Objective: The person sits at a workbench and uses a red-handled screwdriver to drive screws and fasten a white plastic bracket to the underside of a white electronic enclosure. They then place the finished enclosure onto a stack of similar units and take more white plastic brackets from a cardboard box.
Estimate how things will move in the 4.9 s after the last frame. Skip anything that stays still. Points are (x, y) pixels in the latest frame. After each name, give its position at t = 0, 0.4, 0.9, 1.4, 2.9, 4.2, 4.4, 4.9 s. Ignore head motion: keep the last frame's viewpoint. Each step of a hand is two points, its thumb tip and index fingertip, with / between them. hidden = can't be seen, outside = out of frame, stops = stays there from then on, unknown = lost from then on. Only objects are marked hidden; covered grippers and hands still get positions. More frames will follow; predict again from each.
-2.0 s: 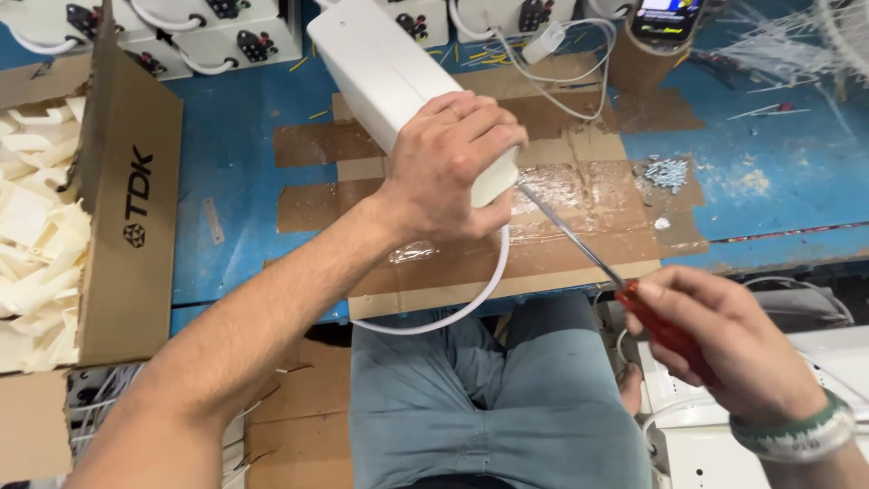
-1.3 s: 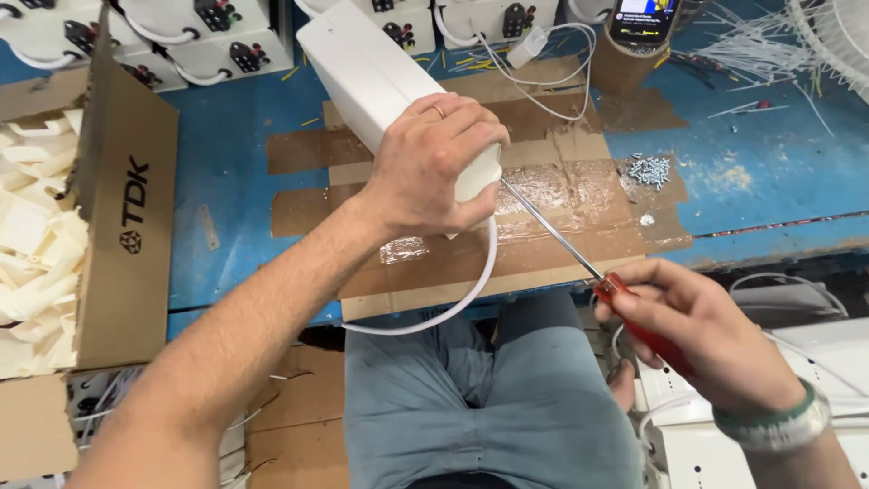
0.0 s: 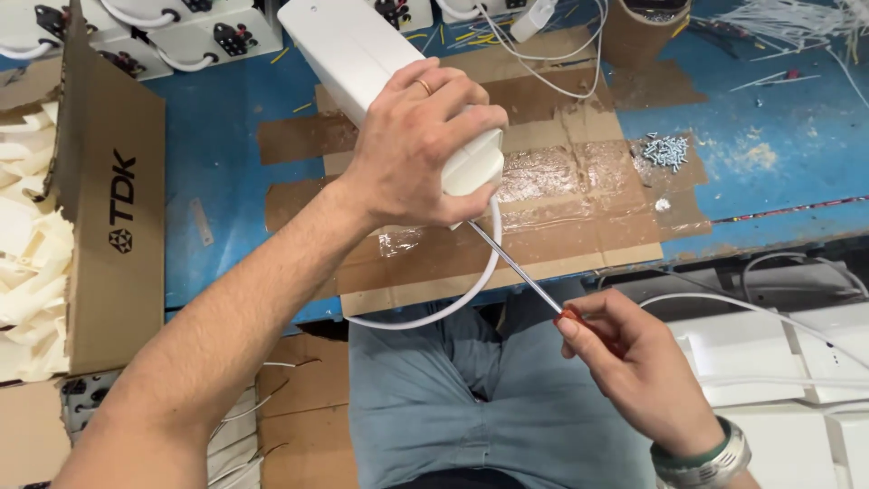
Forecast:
red-handled screwdriver: (554, 307) (555, 309) (553, 304) (556, 306) (530, 309) (544, 311) (547, 310) (562, 305)
white electronic enclosure with cable: (373, 79) (375, 76) (376, 74) (370, 78) (411, 171) (420, 169) (418, 169) (380, 75)
left hand: (484, 183)/(494, 121) (484, 178)/(497, 124) (483, 183)/(493, 124) (479, 183)/(489, 125) (448, 196)/(459, 122) (456, 206)/(466, 130) (454, 201)/(465, 127) (491, 197)/(485, 118)
right hand: (568, 331)/(562, 323) (587, 308)/(576, 331) (574, 310)/(566, 314) (586, 311)/(570, 327) (545, 344)/(555, 330) (573, 318)/(553, 340) (556, 357)/(576, 336) (575, 323)/(576, 310)

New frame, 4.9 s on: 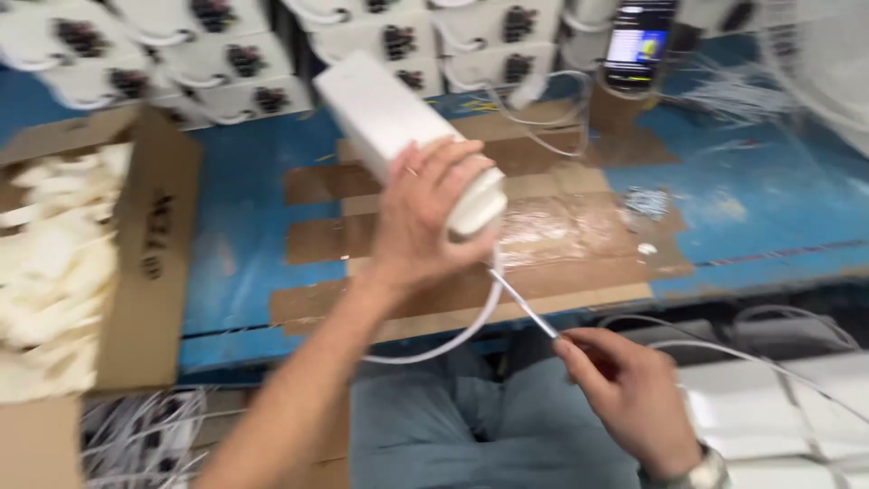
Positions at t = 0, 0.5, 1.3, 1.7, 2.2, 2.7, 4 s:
red-handled screwdriver: (551, 333) (546, 339) (548, 337) (552, 341) (553, 342) (536, 347) (546, 351)
white electronic enclosure with cable: (398, 133) (412, 151) (412, 151) (412, 151) (412, 151) (412, 151) (420, 149)
left hand: (489, 234)/(484, 168) (493, 268)/(488, 270) (485, 270)/(500, 260) (480, 264)/(498, 258) (474, 263)/(491, 259) (468, 262)/(487, 258) (473, 225)/(484, 226)
right hand: (563, 348)/(565, 338) (542, 372)/(564, 336) (563, 377)/(577, 341) (572, 379)/(574, 339) (583, 367)/(574, 342) (564, 378)/(544, 359) (548, 391)/(559, 347)

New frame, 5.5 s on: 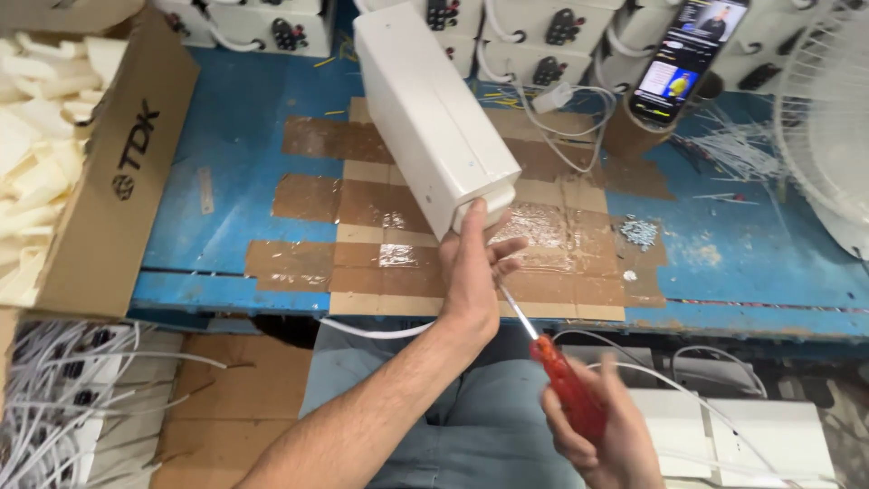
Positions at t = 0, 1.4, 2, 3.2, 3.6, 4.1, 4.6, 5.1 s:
red-handled screwdriver: (535, 338) (529, 344) (624, 341) (590, 357) (576, 364) (576, 360) (584, 364) (572, 373)
small silver screw: hidden hidden hidden (598, 260) (573, 255) (573, 246) (576, 259) (550, 262)
left hand: (478, 207)/(493, 207) (458, 247)/(480, 236) (365, 229)/(357, 220) (569, 260)/(579, 272) (565, 244)/(575, 244) (565, 226)/(569, 232) (568, 245)/(574, 245) (544, 255)/(556, 250)
right hand: (551, 379)/(566, 341) (550, 379)/(547, 358) (625, 378)/(623, 356) (591, 401)/(586, 375) (578, 409)/(575, 380) (581, 405)/(577, 376) (579, 406)/(601, 380) (577, 419)/(588, 387)

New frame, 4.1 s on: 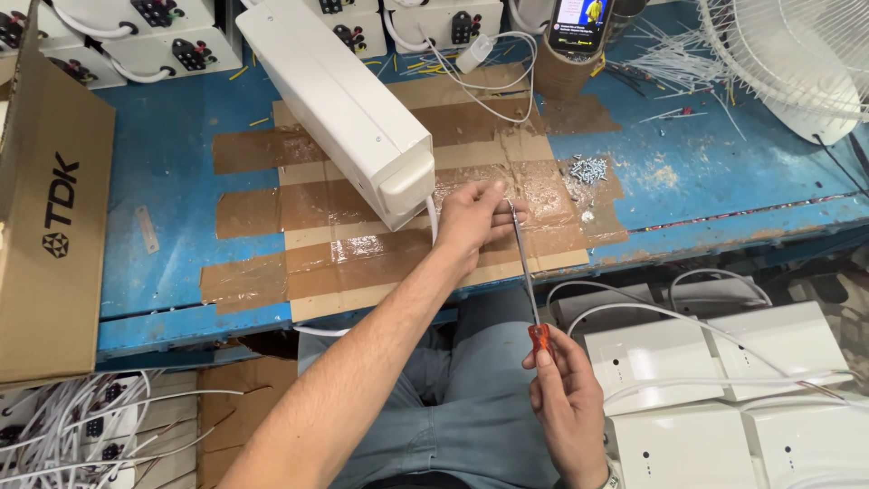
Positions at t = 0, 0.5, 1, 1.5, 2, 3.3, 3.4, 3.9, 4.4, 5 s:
red-handled screwdriver: (534, 312) (538, 315) (532, 326) (522, 325) (482, 314) (542, 272) (535, 268) (529, 285) (500, 290) (470, 293)
white electronic enclosure with cable: (337, 106) (337, 106) (337, 106) (337, 106) (337, 106) (294, 122) (296, 120) (298, 124) (299, 124) (327, 99)
small silver screw: (509, 201) (513, 214) (488, 222) (467, 221) (406, 216) (414, 202) (414, 203) (410, 202) stops
left hand: (500, 182)/(508, 188) (506, 201)/(515, 199) (479, 216)/(493, 209) (457, 218)/(470, 208) (384, 214)/(412, 206) (352, 188)/(372, 186) (359, 185)/(384, 182) (356, 190)/(379, 186) (355, 188)/(383, 182) (352, 193)/(351, 214)
right hand: (544, 356)/(539, 328) (539, 357)/(557, 327) (543, 370)/(550, 337) (539, 369)/(534, 339) (498, 351)/(504, 317) (558, 298)/(563, 264) (552, 295)/(558, 267) (535, 298)/(533, 284) (507, 321)/(516, 313) (492, 310)/(490, 313)

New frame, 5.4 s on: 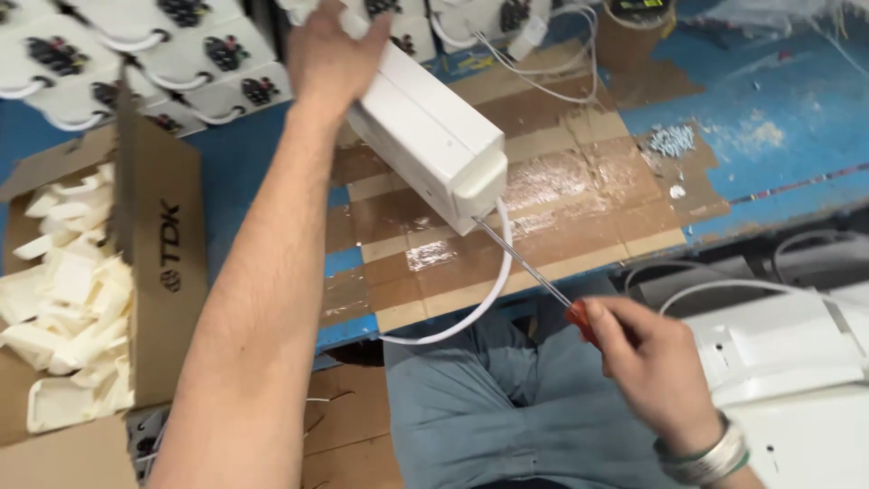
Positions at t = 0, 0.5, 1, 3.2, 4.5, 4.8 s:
red-handled screwdriver: (562, 299) (564, 301) (564, 294) (569, 295) (564, 257) (571, 259)
white electronic enclosure with cable: (414, 125) (430, 158) (442, 183) (442, 144) hidden hidden
small silver screw: (475, 219) (477, 223) (474, 219) (476, 218) (463, 204) (470, 205)
right hand: (589, 316)/(583, 304) (594, 331)/(585, 325) (579, 320)/(577, 305) (589, 319)/(585, 308) (581, 279)/(583, 264) (589, 279)/(592, 268)

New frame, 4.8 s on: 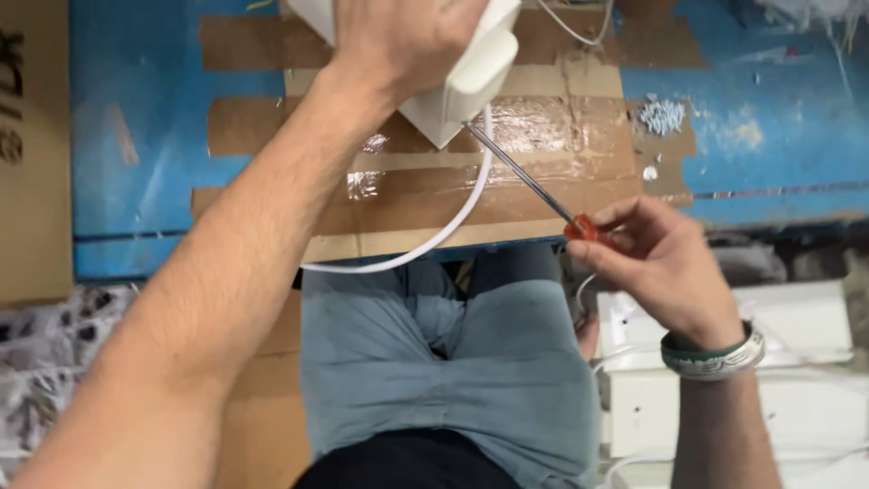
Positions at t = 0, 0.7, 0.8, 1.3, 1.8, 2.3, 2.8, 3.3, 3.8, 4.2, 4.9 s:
red-handled screwdriver: (565, 215) (570, 212) (576, 208) (552, 220) (552, 222) (560, 226) (607, 224) (632, 165) (628, 166) (624, 178) (549, 231)
white electronic enclosure with cable: hidden outside outside outside (363, 6) (370, 15) outside outside outside outside (377, 4)
right hand: (581, 241)/(584, 228) (590, 232)/(588, 235) (593, 242)/(597, 226) (581, 243)/(586, 237) (576, 239)/(575, 230) (595, 223)/(580, 244) (616, 255)/(625, 221) (629, 193)/(658, 159) (631, 196)/(657, 167) (651, 227)/(673, 185) (567, 269)/(586, 239)

